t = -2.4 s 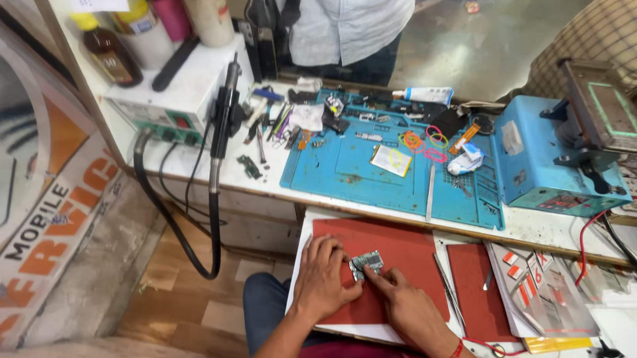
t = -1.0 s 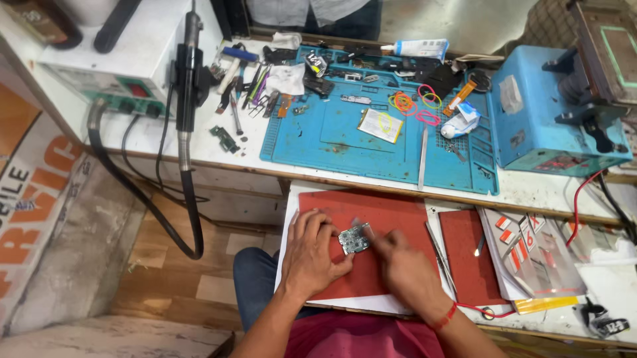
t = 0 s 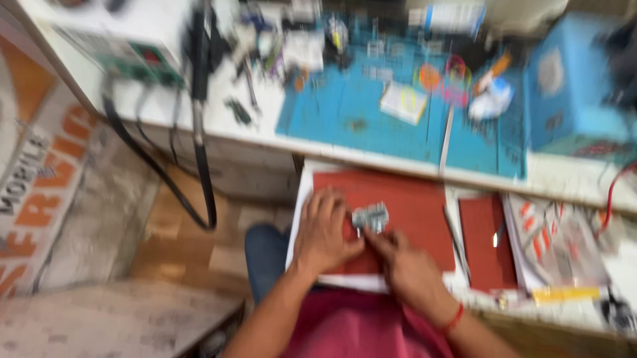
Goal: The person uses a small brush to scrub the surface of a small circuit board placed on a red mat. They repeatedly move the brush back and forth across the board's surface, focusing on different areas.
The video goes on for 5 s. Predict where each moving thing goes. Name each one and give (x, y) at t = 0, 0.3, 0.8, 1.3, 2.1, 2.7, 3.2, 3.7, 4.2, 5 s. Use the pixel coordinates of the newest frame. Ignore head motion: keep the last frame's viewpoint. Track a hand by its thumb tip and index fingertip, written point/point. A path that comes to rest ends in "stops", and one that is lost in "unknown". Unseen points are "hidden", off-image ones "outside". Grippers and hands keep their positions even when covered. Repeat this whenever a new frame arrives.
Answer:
teal and purple toothbrush: (364, 230) (367, 225) (366, 225) (374, 212) (372, 222) (374, 208) (374, 209) (381, 206) (379, 206) (368, 225)
right hand: (390, 256)/(367, 221) (391, 248)/(368, 218) (393, 248)/(367, 219) (393, 239)/(379, 210) (399, 249)/(376, 215) (396, 239)/(379, 209) (397, 239)/(380, 210) (401, 239)/(386, 209) (401, 238)/(385, 209) (389, 257)/(367, 223)

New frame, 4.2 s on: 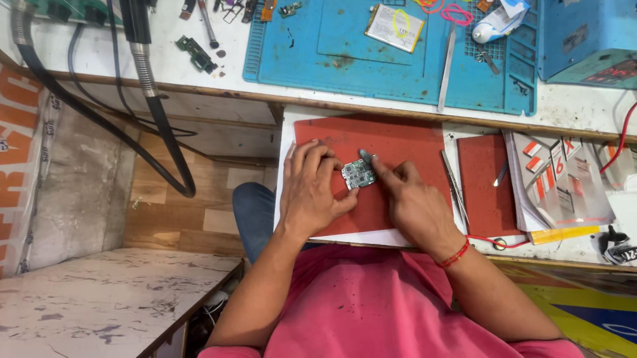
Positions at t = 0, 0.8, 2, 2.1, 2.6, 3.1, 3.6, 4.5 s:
teal and purple toothbrush: (368, 159) (357, 182) (371, 179) (374, 177) (399, 169) (365, 184) (361, 185) (365, 178)
right hand: (395, 192)/(375, 163) (382, 214)/(356, 179) (395, 214)/(373, 179) (393, 210)/(377, 176) (405, 194)/(395, 162) (397, 218)/(374, 177) (395, 214)/(368, 179) (388, 209)/(370, 179)

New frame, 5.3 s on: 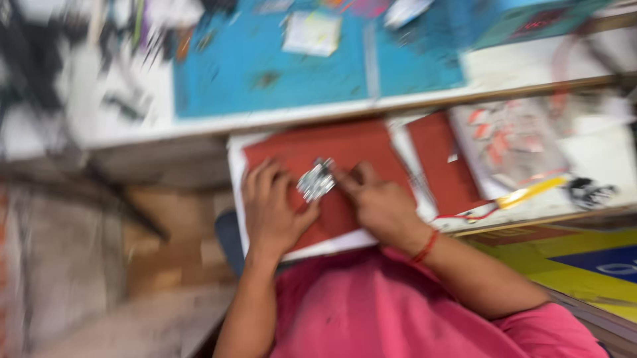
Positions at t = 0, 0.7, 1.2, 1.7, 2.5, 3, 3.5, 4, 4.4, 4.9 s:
teal and purple toothbrush: (329, 167) (300, 178) (308, 172) (315, 178) (307, 188) (313, 186) (318, 183) (321, 167) (318, 175) (321, 174)
small circuit board: (317, 181) (313, 182) (311, 180) (313, 181) (314, 180) (312, 188) (316, 186) (315, 181) (318, 171) (312, 163)
left hand: (315, 204)/(293, 183) (314, 201)/(290, 174) (313, 201)/(293, 179) (314, 200)/(292, 178) (314, 202)/(291, 183) (313, 205)/(290, 187) (316, 204)/(292, 185) (316, 199)/(293, 179) (315, 193)/(296, 170) (309, 188)/(307, 167)
right hand: (356, 211)/(330, 179) (344, 204)/(316, 181) (350, 196)/(323, 172) (355, 199)/(327, 171) (352, 200)/(323, 181) (342, 201)/(324, 178) (349, 205)/(329, 180) (363, 200)/(333, 176) (351, 195)/(321, 171) (338, 188)/(317, 166)

